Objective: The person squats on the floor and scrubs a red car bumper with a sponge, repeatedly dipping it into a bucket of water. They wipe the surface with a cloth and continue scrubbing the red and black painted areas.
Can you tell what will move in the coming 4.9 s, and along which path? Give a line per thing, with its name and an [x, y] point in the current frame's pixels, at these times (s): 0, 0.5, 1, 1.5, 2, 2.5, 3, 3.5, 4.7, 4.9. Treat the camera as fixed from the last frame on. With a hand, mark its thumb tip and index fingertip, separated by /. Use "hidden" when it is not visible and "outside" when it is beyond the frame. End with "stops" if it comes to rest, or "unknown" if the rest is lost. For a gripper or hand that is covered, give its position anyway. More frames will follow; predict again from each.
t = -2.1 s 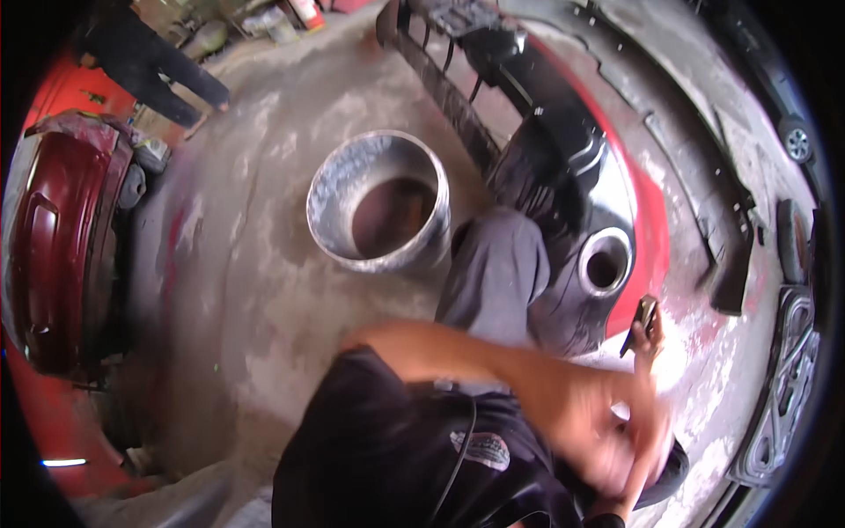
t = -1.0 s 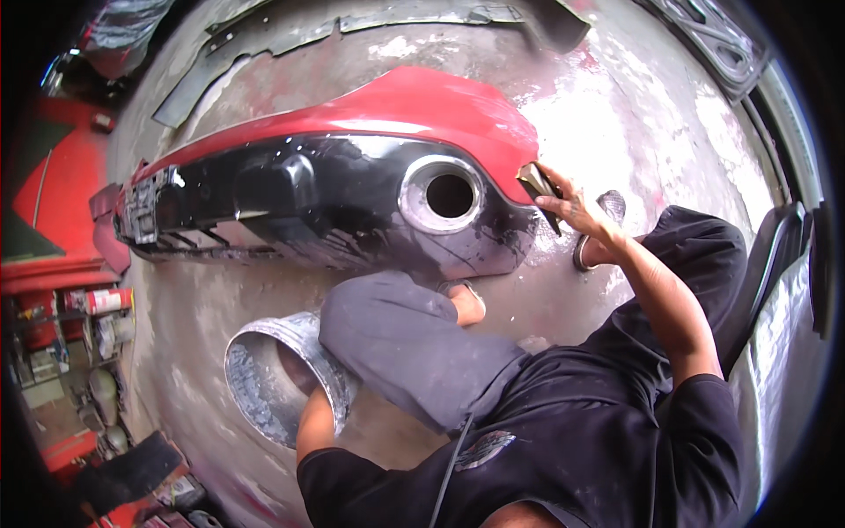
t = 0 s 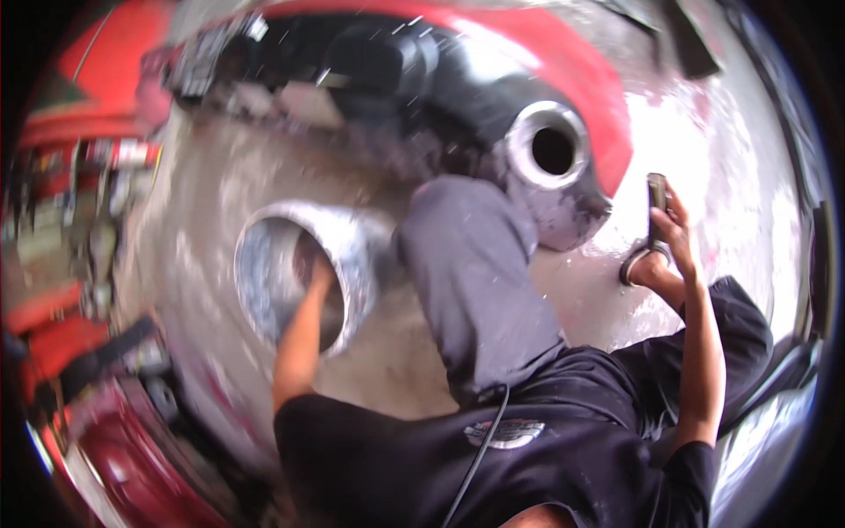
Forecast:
red and black car bumper: [429, 86] [429, 86] [452, 83] [445, 95] [438, 92] [467, 107] [480, 99] [461, 122] [467, 119] [461, 126]
sanding sponge block: [656, 201] [631, 175] [627, 165] [654, 172] [652, 172] [657, 172] [607, 111] [565, 77] [626, 109] [495, 43]
purple cloth: hidden [239, 261] outside outside outside outside outside outside outside outside
left hand: [332, 258]/[333, 254] [221, 283]/[201, 257] [425, 27]/outside [314, 1]/outside outside outside [460, 3]/outside [366, 11]/outside [359, 10]/outside [343, 17]/[323, 3]
right hand: [655, 210]/[662, 183] [631, 186]/[635, 152] [629, 173]/[632, 141] [655, 177]/[659, 155] [654, 180]/[660, 159] [657, 177]/[663, 161] [610, 133]/[617, 103] [573, 96]/[562, 68] [601, 101]/[591, 92] [517, 66]/[506, 46]

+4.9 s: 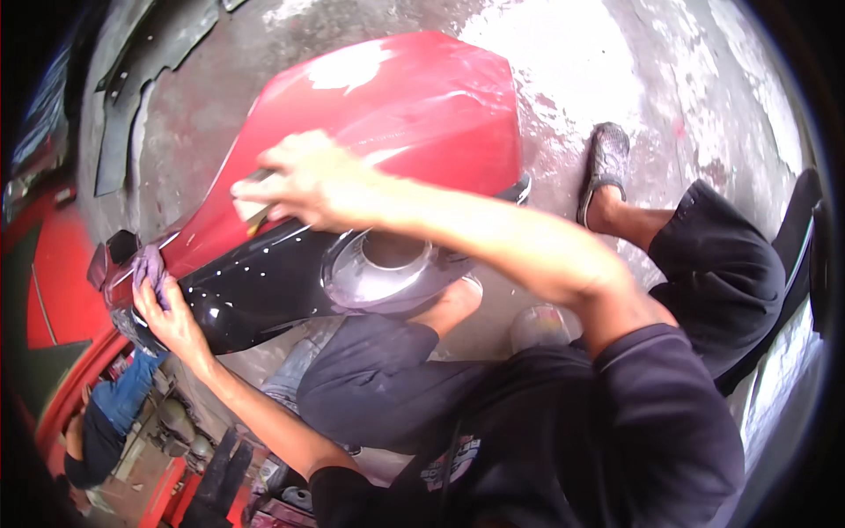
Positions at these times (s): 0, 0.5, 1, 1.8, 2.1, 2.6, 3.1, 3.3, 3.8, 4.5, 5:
red and black car bumper: [337, 198] [334, 200] [335, 206] [328, 208] [325, 215] [316, 208] [305, 215] [308, 224] [285, 224] [310, 220] [288, 230]
sanding sponge block: [256, 201] [450, 94] [464, 73] [404, 55] [314, 79] [428, 65] [427, 100] [233, 204] [280, 188] [229, 228] [231, 223]
left hand: [165, 281]/[146, 277] [162, 277]/[141, 272] [168, 279]/[147, 273] [169, 284]/[152, 269] [170, 295]/[155, 278] [170, 286]/[154, 271] [177, 284]/[160, 275] [181, 279]/[163, 268] stops
right hand: [295, 192]/[267, 188] [454, 107]/[432, 95] [448, 88]/[435, 76] [408, 65]/[406, 45] [342, 83]/[328, 55] [422, 79]/[409, 61] [421, 119]/[396, 96] [273, 201]/[240, 188] [311, 190]/[270, 181] [289, 217]/[235, 215] [293, 215]/[234, 219]

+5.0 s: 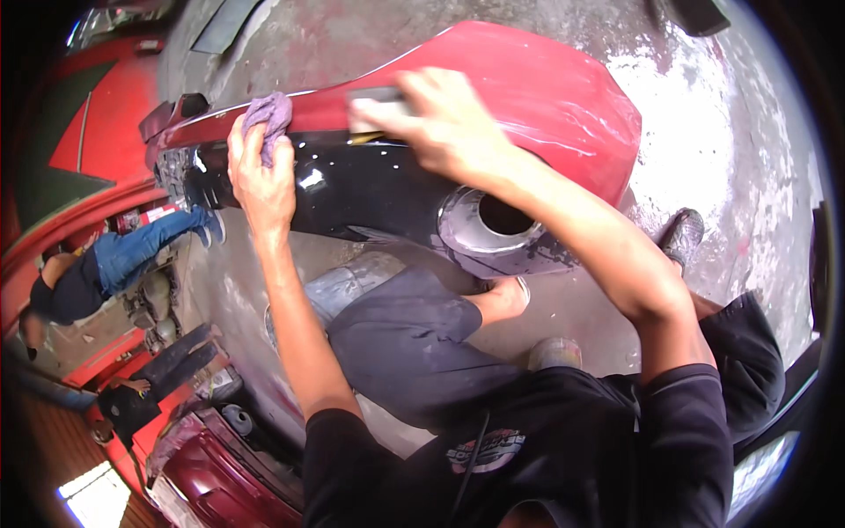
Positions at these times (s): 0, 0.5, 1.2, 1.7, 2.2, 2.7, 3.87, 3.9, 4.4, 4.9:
red and black car bumper: [416, 152] [399, 148] [440, 151] [447, 145] [445, 141] [452, 144] [400, 154] [396, 150] [364, 162] [342, 154]
sanding sponge block: [374, 114] [428, 117] [400, 112] [509, 128] [586, 119] [597, 100] [437, 76] [493, 71] [552, 72] [585, 69]
purple cloth: [268, 117] [266, 122] [266, 112] [258, 116] [257, 121] [263, 116] [269, 131] [269, 129] [280, 114] [288, 88]
left hand: [279, 142]/[263, 121] [281, 144]/[267, 120] [275, 137]/[264, 116] [266, 140]/[249, 123] [266, 144]/[252, 126] [270, 139]/[256, 121] [288, 145]/[272, 131] [288, 146]/[271, 133] [301, 133]/[289, 115] [304, 121]/[293, 108]
right hand: [432, 140]/[384, 110] [451, 140]/[411, 113] [450, 146]/[407, 108] [525, 159]/[519, 128] [572, 133]/[557, 110] [586, 108]/[574, 91] [470, 83]/[450, 65] [515, 82]/[494, 65] [558, 83]/[542, 59] [571, 75]/[556, 52]

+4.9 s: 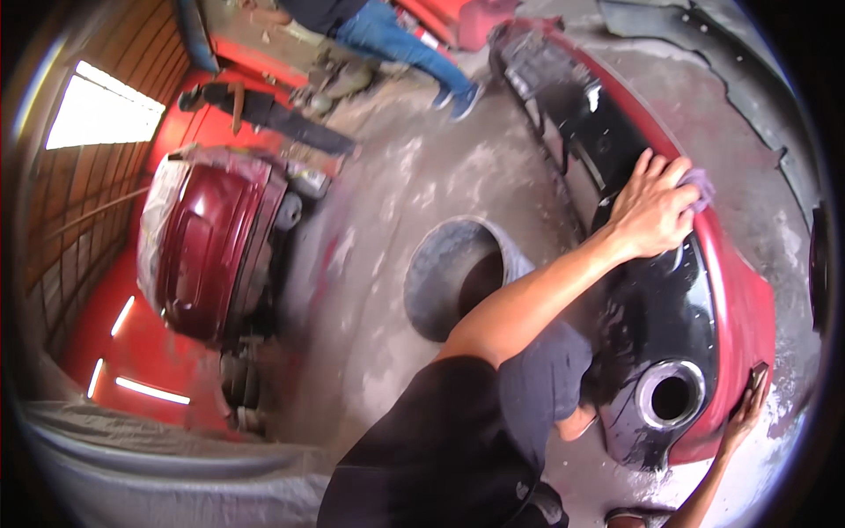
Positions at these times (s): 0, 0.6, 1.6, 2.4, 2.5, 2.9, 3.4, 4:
red and black car bumper: [667, 257] [647, 270] [651, 268] [677, 279] [678, 292] [687, 325] [687, 319] [688, 314]
sanding sponge block: [758, 379] [740, 291] [730, 286] [738, 277] [726, 290] [726, 267] [740, 293] [753, 337]
purple cloth: [696, 187] [680, 189] [671, 193] [689, 187] [658, 184] [665, 183] stops
left hand: [679, 214]/[681, 196] [671, 215]/[673, 198] [667, 213]/[674, 196] [672, 212]/[672, 192] [659, 209]/[660, 189] stops
right hand: [751, 371]/[761, 351] [743, 311]/[751, 284] [738, 312]/[746, 288] [731, 303]/[736, 282] [728, 320]/[739, 297] [724, 293]/[733, 273] [736, 316]/[749, 293] [741, 340]/[752, 316]

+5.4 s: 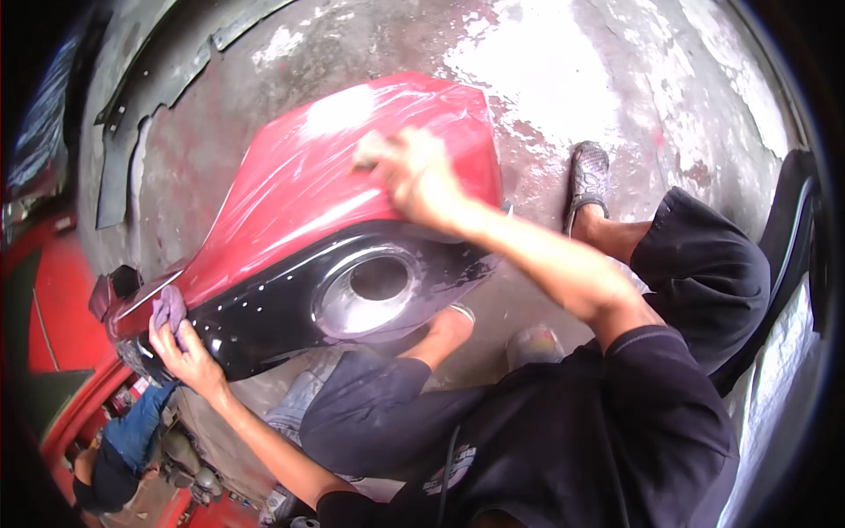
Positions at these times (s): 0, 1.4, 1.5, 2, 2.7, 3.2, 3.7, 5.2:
sanding sponge block: [371, 152] [454, 83] [437, 124] [461, 118] [418, 129] [458, 80] [445, 119] [425, 110]
right hand: [389, 157]/[380, 142] [455, 95]/[459, 84] [444, 139]/[447, 116] [467, 128]/[469, 109] [433, 135]/[424, 114] [451, 96]/[447, 81] [454, 136]/[446, 118] [431, 126]/[427, 105]

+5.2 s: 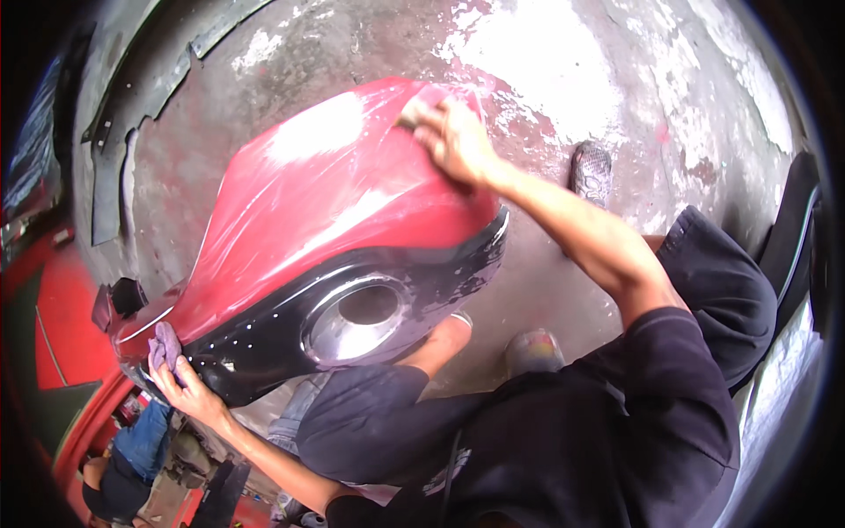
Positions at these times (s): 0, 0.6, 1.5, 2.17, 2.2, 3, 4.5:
sanding sponge block: [412, 116] [450, 80] [449, 117] [450, 83] [436, 91] [450, 114] [463, 85]
right hand: [419, 134]/[414, 111] [449, 97]/[444, 81] [454, 138]/[452, 110] [449, 99]/[448, 81] [436, 111]/[431, 90] [443, 138]/[434, 117] [460, 103]/[460, 84]

